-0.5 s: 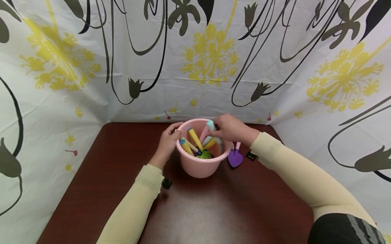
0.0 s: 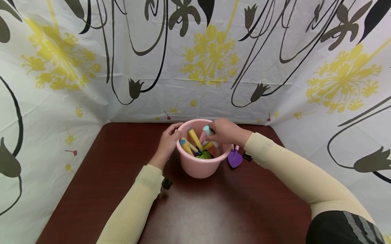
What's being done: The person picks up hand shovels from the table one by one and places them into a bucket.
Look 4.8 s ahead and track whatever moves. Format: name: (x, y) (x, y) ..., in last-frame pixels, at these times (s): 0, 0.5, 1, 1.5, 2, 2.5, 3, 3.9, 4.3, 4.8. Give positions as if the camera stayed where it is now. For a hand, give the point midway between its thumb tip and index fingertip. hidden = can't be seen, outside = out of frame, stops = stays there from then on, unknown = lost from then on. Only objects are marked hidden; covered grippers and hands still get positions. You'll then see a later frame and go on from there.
light blue toy shovel: (211, 136) (206, 136) (203, 140) (201, 139) (203, 142) stops
right hand: (213, 138) (210, 139) (200, 142) (198, 138) (202, 137) (223, 123) (245, 124) (243, 138) stops

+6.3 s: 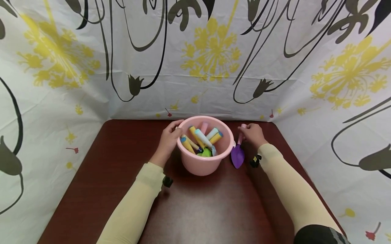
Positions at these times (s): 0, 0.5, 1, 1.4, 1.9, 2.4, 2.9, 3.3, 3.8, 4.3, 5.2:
purple toy shovel with pink handle: (239, 146) (240, 145) (241, 142) (244, 138) (249, 130) (254, 123) (251, 117) (243, 113) (229, 116) (217, 126) (214, 138)
right hand: (244, 131) (247, 129) (248, 126) (254, 122) (261, 113) (267, 106) (265, 98) (256, 95) (237, 98) (222, 108) (214, 128)

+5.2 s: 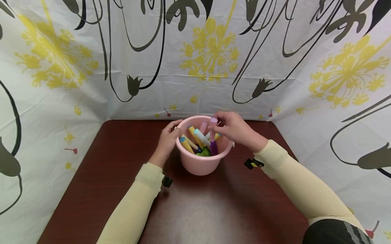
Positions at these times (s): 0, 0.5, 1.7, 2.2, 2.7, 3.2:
purple toy shovel with pink handle: (213, 138) (212, 140) (209, 147) (204, 150) (201, 151) (200, 152)
right hand: (213, 128) (213, 131) (207, 148) (205, 152) stops

